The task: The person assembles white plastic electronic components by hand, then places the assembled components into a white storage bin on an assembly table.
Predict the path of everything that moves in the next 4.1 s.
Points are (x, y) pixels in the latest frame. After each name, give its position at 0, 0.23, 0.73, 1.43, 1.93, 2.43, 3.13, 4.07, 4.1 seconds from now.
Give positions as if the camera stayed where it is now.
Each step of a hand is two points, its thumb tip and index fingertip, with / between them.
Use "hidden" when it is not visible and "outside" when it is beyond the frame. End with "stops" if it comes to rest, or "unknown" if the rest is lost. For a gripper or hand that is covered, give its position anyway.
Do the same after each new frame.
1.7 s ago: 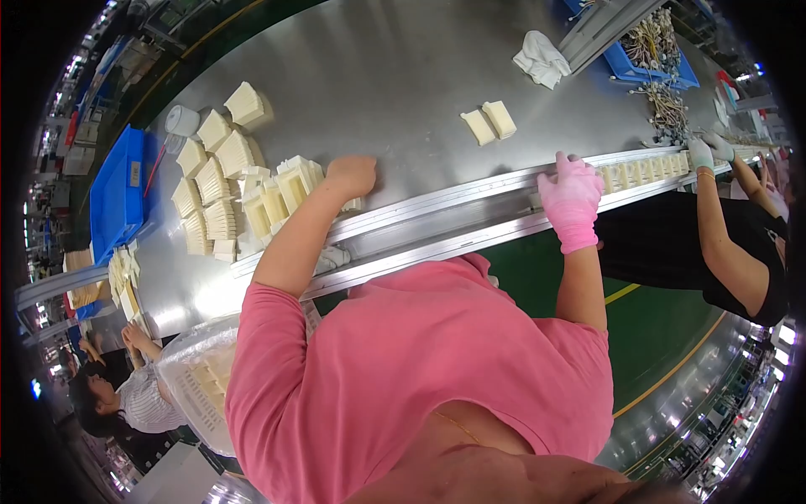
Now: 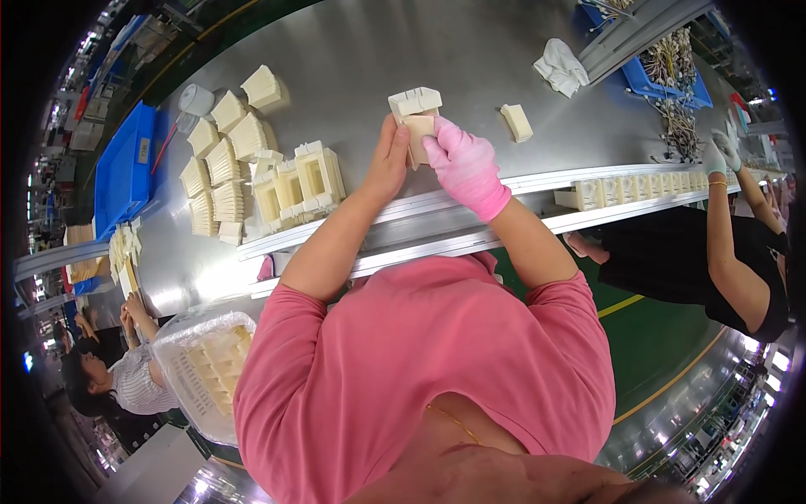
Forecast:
white plastic housing frame: (414, 116) (416, 122) (449, 183) (559, 198) stops
white plastic housing frame: (319, 175) (319, 175) (319, 175) (349, 176) (404, 136) (405, 118) (429, 164) (540, 203) (540, 203)
white plastic housing frame: hidden hidden hidden hidden (320, 170) (320, 170) (320, 170) (366, 129) (374, 132)
cream insert block: hidden hidden hidden (512, 121) (455, 127) (412, 136) hidden hidden hidden
left hand: (400, 125)/(413, 118) (413, 130)/(417, 120) (455, 179)/(460, 176) (344, 168)/(350, 162) (402, 127)/(404, 121) (398, 127)/(405, 119) (438, 161)/(443, 156) (360, 112)/(361, 94) (366, 112)/(370, 100)
right hand: (427, 139)/(431, 124) (423, 151)/(421, 133) (466, 184)/(442, 127) (517, 111)/(517, 109) (460, 118)/(463, 122) (420, 142)/(432, 140) (451, 151)/(430, 105) (505, 109)/(515, 111) (504, 107)/(514, 109)

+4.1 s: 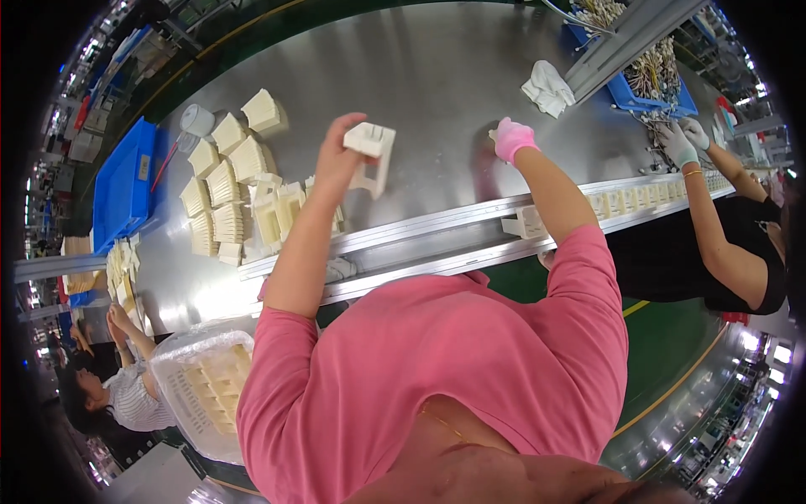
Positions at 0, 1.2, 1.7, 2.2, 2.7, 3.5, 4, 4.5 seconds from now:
white plastic housing frame: (370, 156) (402, 142) (403, 148) (431, 221) (507, 222) stops
white plastic housing frame: hidden (322, 201) (322, 201) (322, 201) (321, 200) (394, 158) (401, 152) (403, 151)
cream insert block: (496, 139) (408, 160) (402, 161) hidden hidden hidden hidden hidden
cream insert block: hidden (500, 146) (500, 146) (500, 146) (495, 137) (433, 151) (411, 167) (406, 168)
left hand: (363, 137)/(366, 126) (395, 149)/(402, 137) (396, 149)/(401, 136) (441, 213)/(448, 210) (327, 209)/(338, 212) (389, 146)/(393, 144) (395, 152)/(402, 153) (397, 154)/(402, 145)
right hand: (494, 129)/(503, 131) (417, 162)/(414, 138) (411, 170)/(410, 147) (449, 207)/(431, 186) (487, 160)/(488, 150) (443, 148)/(439, 151) (420, 170)/(425, 163) (414, 177)/(420, 166)

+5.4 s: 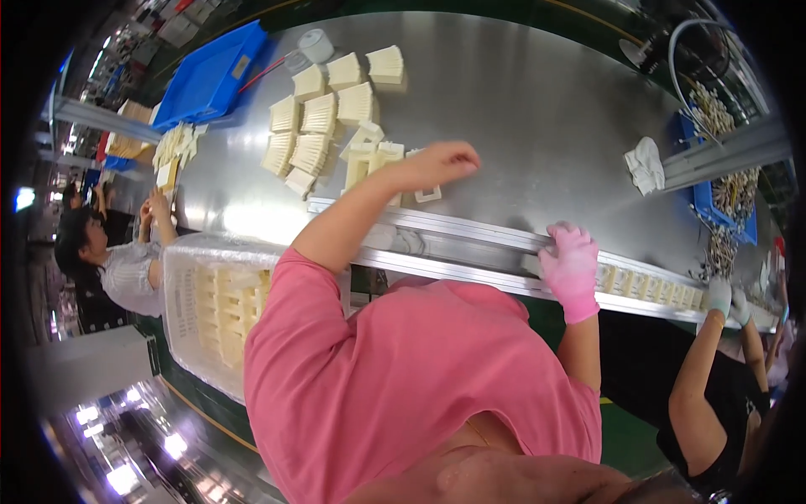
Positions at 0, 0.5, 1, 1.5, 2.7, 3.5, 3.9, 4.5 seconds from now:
stack of cream inserts: (309, 154) (309, 154) (309, 154) (309, 154) (328, 159) (507, 160) (513, 191) (513, 191)
left hand: (467, 169)/(470, 166) (291, 188)/(301, 167) (310, 200)/(314, 180) (312, 189)/(318, 176) (333, 180)/(318, 137) (515, 182)/(520, 176) (452, 168)/(467, 164) (411, 157)/(416, 153)
right hand: (543, 248)/(550, 230) (490, 230)/(490, 207) (456, 222)/(456, 214) (459, 221)/(460, 215) (454, 219)/(455, 214) (500, 161)/(540, 147) (520, 161)/(539, 161) (530, 186)/(548, 177)

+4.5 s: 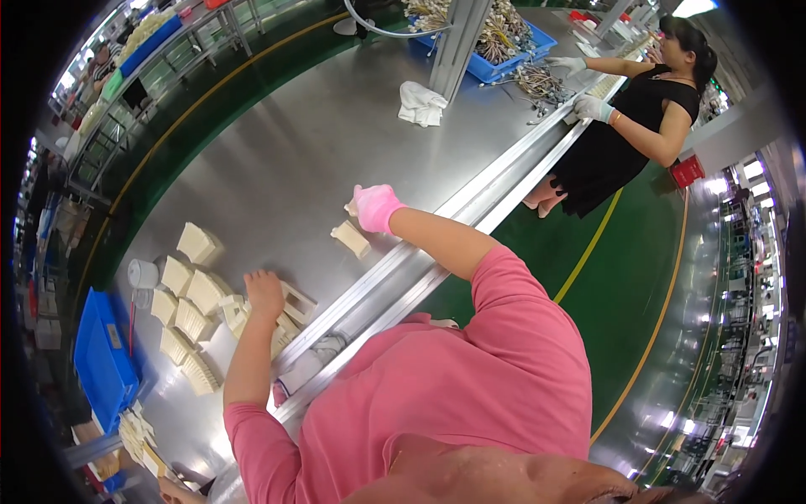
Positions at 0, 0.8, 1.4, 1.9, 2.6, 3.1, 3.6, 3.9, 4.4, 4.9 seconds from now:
white plastic housing frame: (295, 302) (302, 258) (288, 265) (292, 293) (382, 276) (422, 229) stops
white plastic housing frame: hidden (260, 325) (260, 325) (260, 325) (260, 325) (273, 285) (299, 258) (293, 258) (306, 262) (395, 278)
white plastic housing frame: hidden hidden hidden hidden hidden hidden (264, 321) (264, 321) (264, 321) (266, 300)
cream insert block: (353, 208) (330, 251) (315, 251) hidden hidden hidden hidden hidden hidden hidden
cream insert block: hidden hidden hidden hidden hidden (364, 211) (320, 252) (316, 255) hidden hidden
left hand: (273, 288)/(273, 281) (310, 245)/(314, 243) (307, 248)/(310, 236) (327, 247)/(341, 245) (275, 289)/(270, 270) (271, 287)/(266, 273) (312, 252)/(312, 245) (307, 252)/(309, 241) (315, 253)/(317, 243) (290, 281)/(278, 265)
right hand: (359, 216)/(365, 196) (330, 246)/(333, 248) (326, 261)/(311, 235) (347, 234)/(323, 202) (418, 240)/(409, 217) (362, 205)/(367, 194) (326, 253)/(324, 238) (322, 253)/(313, 232) (336, 258)/(320, 247) (400, 256)/(388, 228)

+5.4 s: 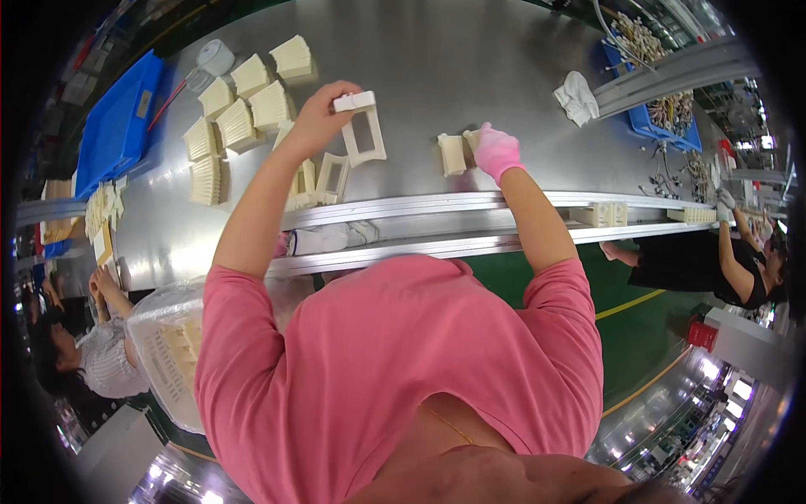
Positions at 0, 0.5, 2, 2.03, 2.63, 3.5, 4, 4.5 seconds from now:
white plastic housing frame: (360, 129) (419, 133) (482, 204) (491, 205) (506, 210) stops
white plastic housing frame: (331, 179) (331, 179) (331, 179) (331, 179) (338, 171) (408, 142) (416, 126) (419, 128)
cream insert block: (472, 144) (432, 152) hidden hidden hidden hidden hidden hidden
cream insert block: hidden hidden hidden hidden hidden (445, 153) (420, 144) (419, 141)
left hand: (351, 115)/(359, 98) (414, 131)/(415, 134) (422, 170)/(424, 169) (409, 164)/(410, 159) (344, 177)/(344, 176) (410, 132)/(410, 134) (407, 130)/(418, 127) (417, 137)/(421, 125)
right hand: (478, 144)/(490, 135) (439, 149)/(440, 148) (504, 200)/(502, 165) (512, 201)/(515, 175) (536, 181)/(548, 157) (450, 145)/(450, 147) (426, 148)/(431, 125) (424, 155)/(427, 134)

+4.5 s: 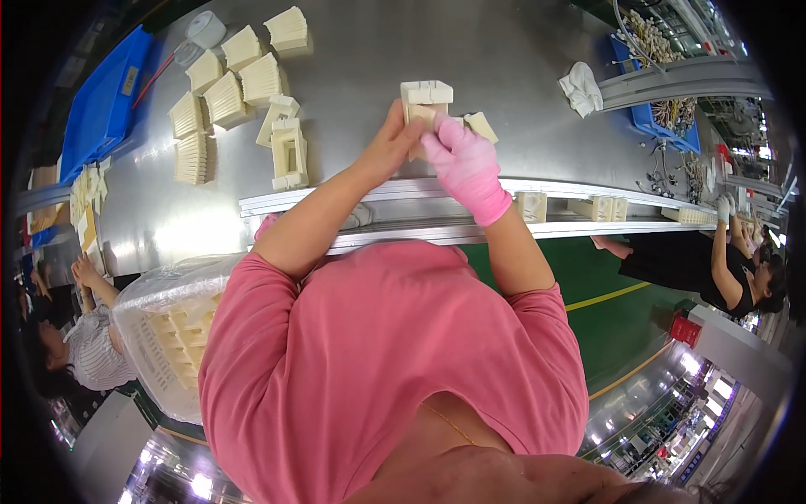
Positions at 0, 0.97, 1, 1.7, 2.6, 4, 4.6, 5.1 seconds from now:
white plastic housing frame: (426, 110) (573, 206) (573, 206) (573, 206) (573, 206) hidden hidden hidden
white plastic housing frame: (288, 154) (289, 167) (290, 167) (412, 122) (416, 112) (567, 207) stops
white plastic housing frame: hidden hidden hidden (291, 152) (291, 152) (360, 117) (414, 115) (417, 108)
cream insert block: hidden hidden hidden (438, 133) (411, 123) hidden hidden hidden
cream insert block: hidden hidden hidden hidden hidden (448, 134) (416, 132) (418, 127)
left hand: (420, 118)/(424, 105) (289, 163)/(304, 165) (291, 164)/(306, 166) (408, 115)/(410, 116) (408, 116)/(415, 105) (360, 93)/(370, 68) (405, 114)/(410, 110) (407, 111)/(414, 101)
right hand: (427, 138)/(431, 116) (526, 165)/(529, 137) (517, 152)/(519, 128) (446, 128)/(445, 131) (418, 142)/(420, 111) (450, 135)/(464, 123) (422, 136)/(429, 129) (424, 133)/(430, 109)

